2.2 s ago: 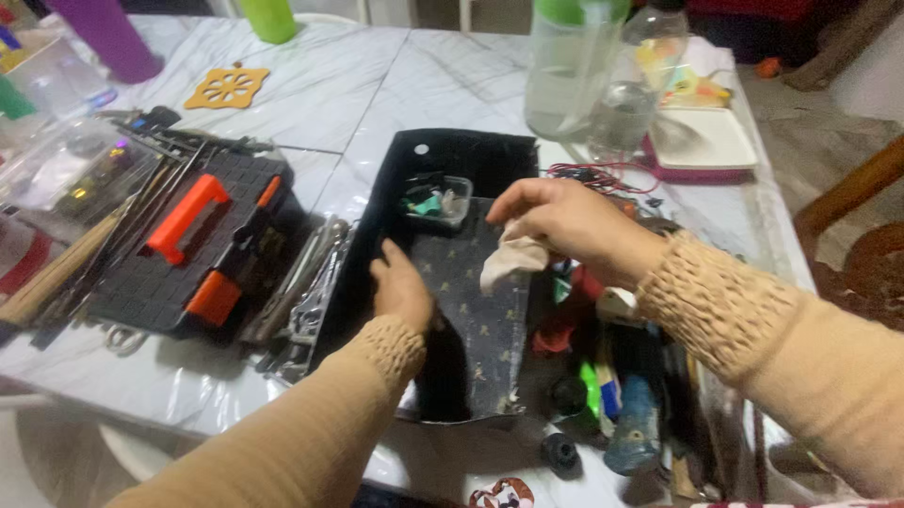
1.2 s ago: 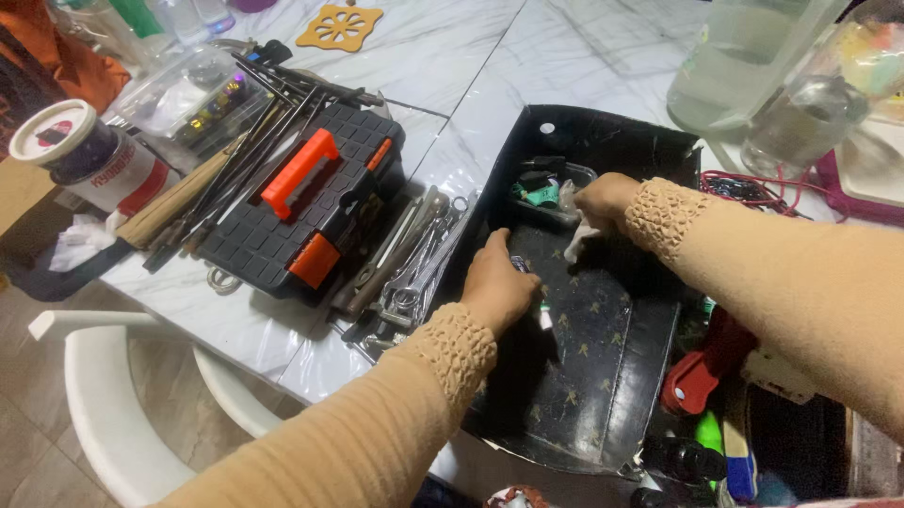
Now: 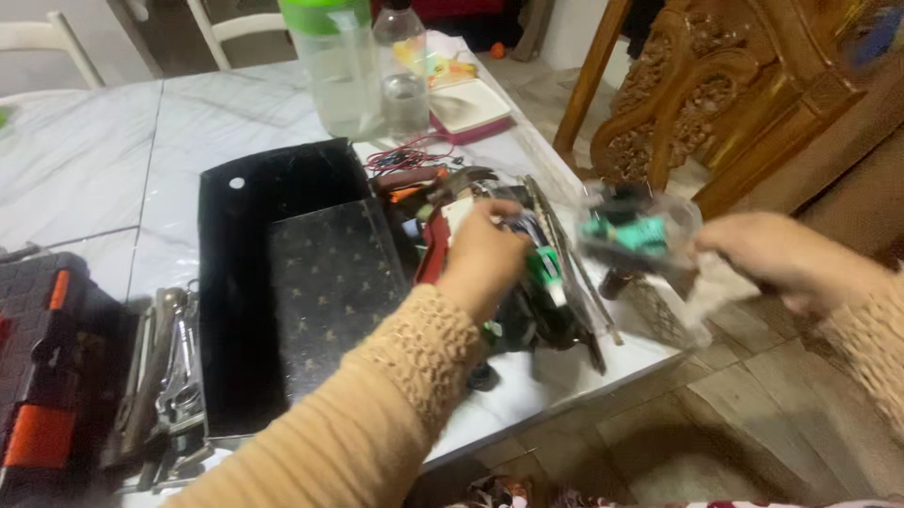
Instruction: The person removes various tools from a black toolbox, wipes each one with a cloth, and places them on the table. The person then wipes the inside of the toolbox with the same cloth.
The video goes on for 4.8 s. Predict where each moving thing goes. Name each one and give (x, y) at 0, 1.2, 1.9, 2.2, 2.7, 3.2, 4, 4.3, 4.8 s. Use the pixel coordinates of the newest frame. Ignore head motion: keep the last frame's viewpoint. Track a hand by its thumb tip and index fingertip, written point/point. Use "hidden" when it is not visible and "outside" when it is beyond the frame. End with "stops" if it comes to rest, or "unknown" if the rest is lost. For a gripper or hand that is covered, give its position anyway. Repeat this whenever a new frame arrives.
black open box: (299, 282) (299, 282) (341, 280) (343, 272) (340, 281) (354, 275) (344, 265) (358, 260) (353, 259)
beige wiping cloth: (718, 286) (758, 319) (388, 236) (360, 204) (361, 188) (359, 175) (304, 174) (264, 176) (295, 144)
small clear container of teal parts: (636, 233) (664, 329) (664, 329) (664, 329) hidden hidden hidden hidden hidden
green and white tube: (547, 271) (613, 309) (613, 309) (613, 309) hidden hidden hidden hidden hidden
left hand: (527, 239)/(516, 207) (588, 244)/(587, 213) (266, 334)/(260, 346) (259, 325)/(277, 323) (261, 310)/(285, 309) (265, 310)/(268, 330) (255, 320)/(247, 284) (270, 318)/(248, 283) (266, 321)/(242, 288)
right hand: (690, 251)/(691, 273) (719, 284)/(725, 305) (426, 222)/(431, 220) (369, 195)/(362, 185) (376, 174)/(369, 178) (363, 167)/(354, 164) (319, 195)/(319, 205) (271, 169)/(272, 178) (316, 155)/(317, 153)

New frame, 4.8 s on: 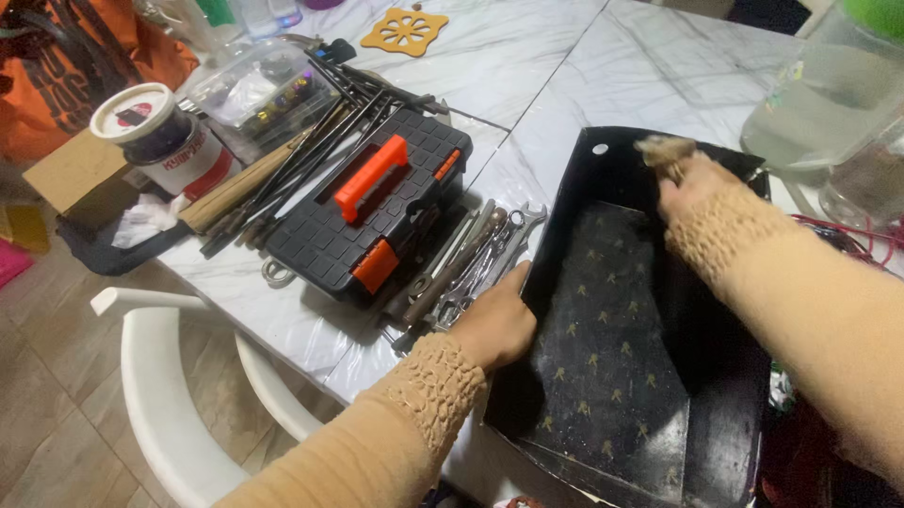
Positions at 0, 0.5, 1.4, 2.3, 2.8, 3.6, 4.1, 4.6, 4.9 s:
black open box: (638, 325) (638, 328) (640, 326) (650, 311) (672, 250) (655, 211) (618, 225) (607, 208) (650, 199)
beige wiping cloth: (665, 154) (650, 192) (624, 260) (573, 246) hidden hidden (598, 310) (562, 277) (579, 263)
left hand: (519, 312)/(520, 263) (517, 314)/(521, 265) (531, 316)/(535, 269) (542, 261)/(550, 239) (540, 208)/(547, 180) (520, 187)/(524, 153) (520, 165)/(525, 154) (485, 211)/(403, 212) (434, 218)/(446, 221)
right hand: (678, 179)/(678, 174) (576, 220)/(578, 212) (630, 269)/(653, 263) (585, 236)/(589, 225) (522, 359)/(522, 352) (528, 355)/(514, 347) (573, 384)/(557, 351) (506, 334)/(499, 303) (582, 252)/(565, 255)

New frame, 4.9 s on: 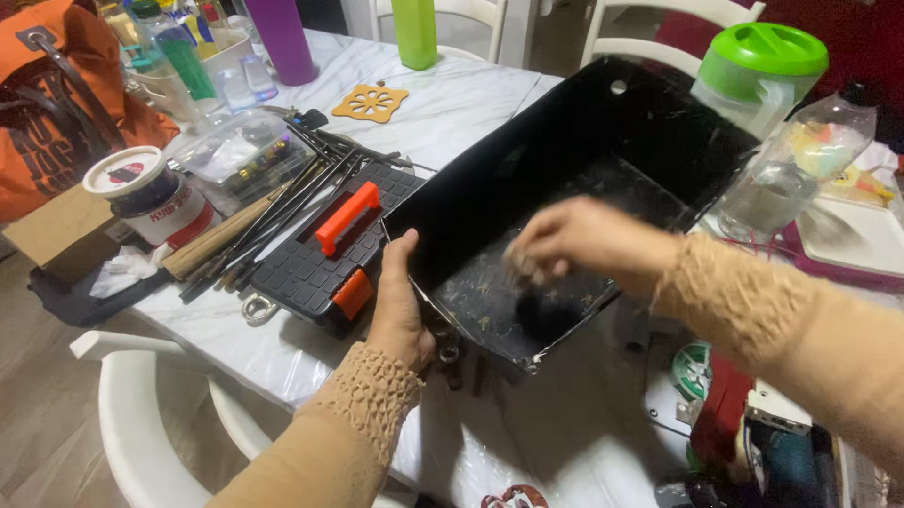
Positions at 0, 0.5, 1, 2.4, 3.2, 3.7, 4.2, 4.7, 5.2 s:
black open box: (568, 205) (615, 220) (626, 203) (616, 179) (635, 166) (619, 168) (606, 182) (601, 178) (616, 175)
beige wiping cloth: (525, 264) (479, 300) (496, 335) (484, 302) (497, 283) (505, 341) (497, 351) (489, 345) (434, 268)
left hand: (407, 230)/(415, 241) (430, 228)/(431, 203) (421, 219)/(436, 196) (403, 206)/(408, 175) (416, 208)/(416, 179) (398, 197)/(391, 167) (391, 196)/(386, 156) (391, 193)/(392, 152) (388, 203)/(384, 169)
right hand: (527, 254)/(515, 259) (492, 321)/(485, 322) (527, 359)/(513, 356) (503, 329)/(494, 319) (495, 273)/(485, 269) (513, 346)/(508, 347) (506, 357)/(503, 362) (493, 348)/(486, 343) (444, 293)/(437, 290)

